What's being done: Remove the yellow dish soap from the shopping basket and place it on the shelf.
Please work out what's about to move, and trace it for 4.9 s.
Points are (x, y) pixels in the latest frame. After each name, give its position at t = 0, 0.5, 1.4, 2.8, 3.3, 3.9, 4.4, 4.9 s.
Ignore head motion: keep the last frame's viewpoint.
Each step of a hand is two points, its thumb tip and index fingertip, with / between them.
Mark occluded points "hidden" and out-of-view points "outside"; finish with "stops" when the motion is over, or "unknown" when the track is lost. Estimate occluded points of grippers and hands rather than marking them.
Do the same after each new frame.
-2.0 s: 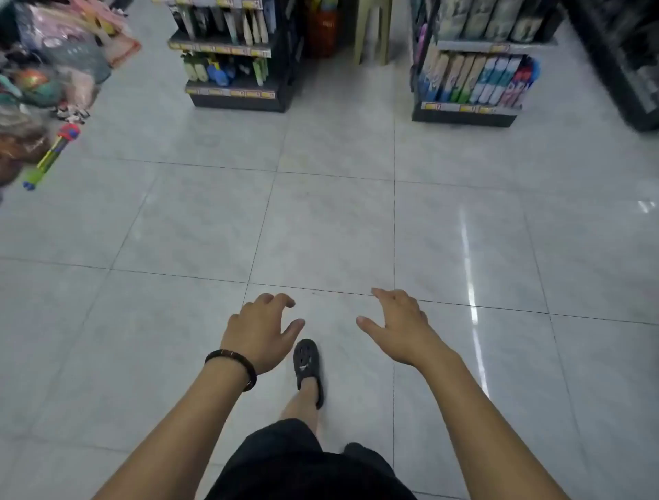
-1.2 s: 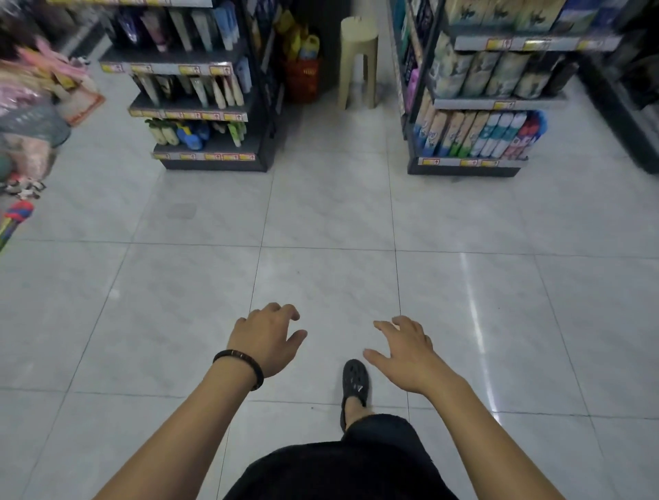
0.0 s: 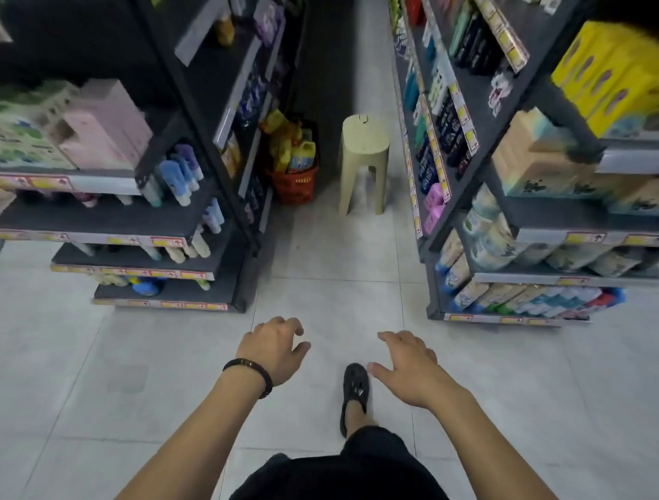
left hand: (308, 341)/(300, 332) (325, 193)/(318, 193) (320, 82)/(311, 85) unknown
right hand: (371, 362)/(382, 331) (376, 199)/(382, 190) (355, 86)/(359, 88) (285, 51)/(288, 59) unknown

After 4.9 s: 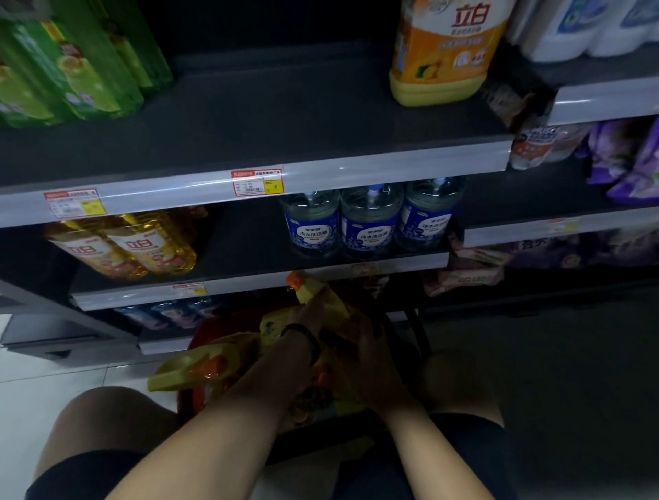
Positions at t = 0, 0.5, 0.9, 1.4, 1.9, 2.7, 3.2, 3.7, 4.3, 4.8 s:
yellow dish soap jug with yellow label: (329, 307) (302, 318) (221, 298) outside outside outside outside outside stops
left hand: (322, 281)/(324, 305) (266, 277)/(275, 304) (26, 176)/(106, 210) unknown
right hand: (324, 339)/(351, 310) (336, 308)/(346, 281) (249, 310)/(249, 246) unknown

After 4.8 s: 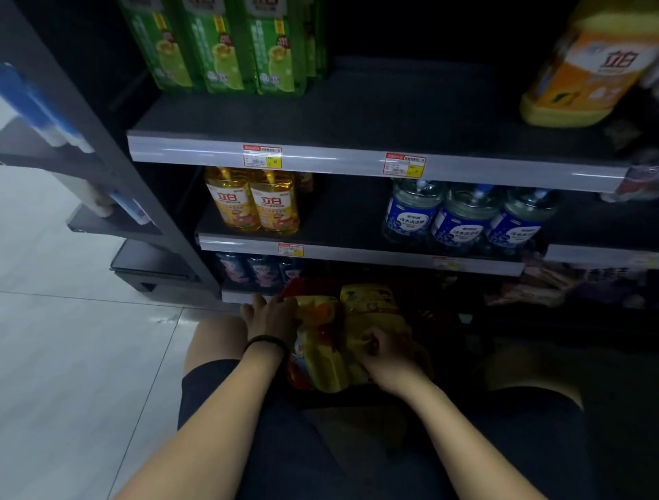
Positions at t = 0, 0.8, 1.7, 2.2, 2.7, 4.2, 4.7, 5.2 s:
yellow dish soap jug with yellow label: (309, 312) (310, 265) outside outside outside hidden hidden hidden
left hand: (298, 322)/(295, 312) (311, 217)/(291, 208) outside outside outside (369, 348)/(372, 325) (369, 350)/(359, 324) (368, 304)/(359, 302)
right hand: (352, 346)/(359, 337) (342, 277)/(359, 217) outside outside outside (411, 334)/(415, 322) (407, 364)/(411, 337) (401, 355)/(427, 313)

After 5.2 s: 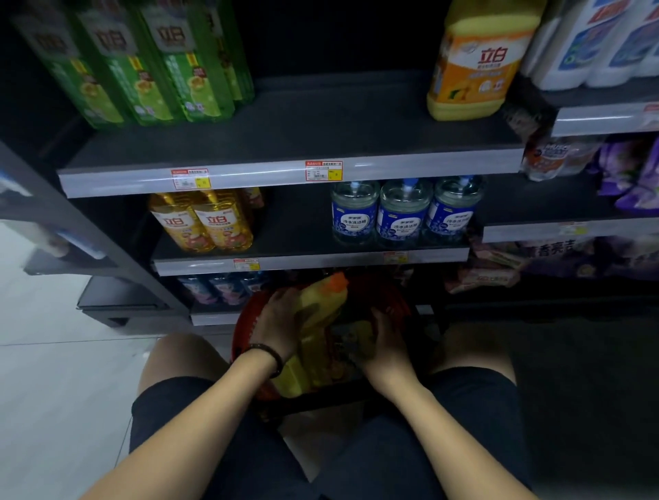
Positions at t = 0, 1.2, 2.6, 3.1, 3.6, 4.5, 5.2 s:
yellow dish soap jug with yellow label: (317, 314) outside outside stops
yellow dish soap jug with blue label: (288, 376) (288, 376) (288, 376) (288, 376) (288, 376) (265, 346) (302, 317)
left hand: (310, 305)/(304, 304) outside outside (187, 24)/(188, 15) (281, 345)/(286, 335) (296, 361)/(289, 361) (296, 307)/(288, 292)
right hand: (348, 350)/(372, 306) outside outside outside (344, 303)/(340, 299) (327, 377)/(340, 342) (324, 330)/(344, 283)

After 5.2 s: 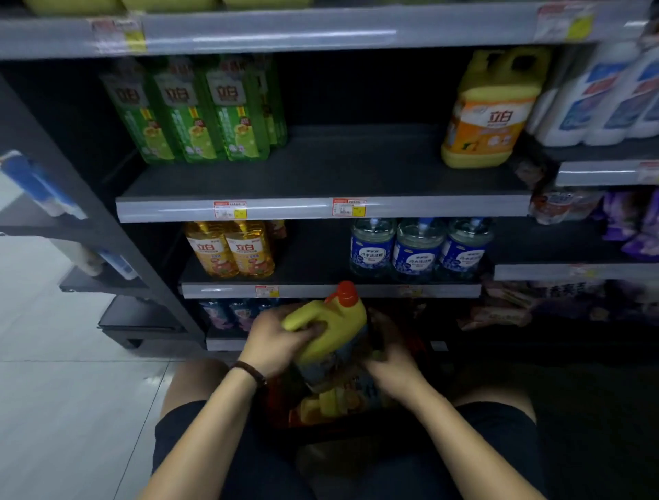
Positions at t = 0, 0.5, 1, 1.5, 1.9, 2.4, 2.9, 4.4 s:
yellow dish soap jug with blue label: (329, 338) (366, 243) outside outside outside outside stops
yellow dish soap jug with blue label: (345, 400) (345, 400) (345, 400) (345, 400) (345, 400) (345, 400) (345, 400) (367, 375)
left hand: (322, 329)/(315, 315) (359, 193)/(343, 191) (418, 47)/(397, 22) outside outside outside (355, 254)/(355, 251) (368, 392)/(361, 346)
right hand: (346, 354)/(364, 311) (384, 269)/(392, 230) (466, 24)/outside outside outside outside (406, 226)/(402, 219) (390, 390)/(392, 376)

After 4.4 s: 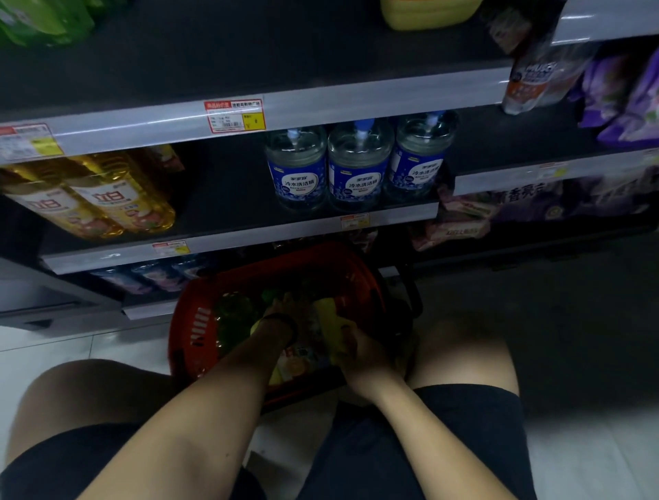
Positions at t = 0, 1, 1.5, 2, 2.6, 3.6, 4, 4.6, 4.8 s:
yellow dish soap jug with blue label: (307, 340) (241, 332) hidden hidden hidden hidden hidden hidden hidden
left hand: (316, 346)/(305, 294) (261, 339)/(217, 290) unknown
right hand: (336, 350)/(339, 330) (275, 351)/(293, 294) (211, 161)/outside unknown

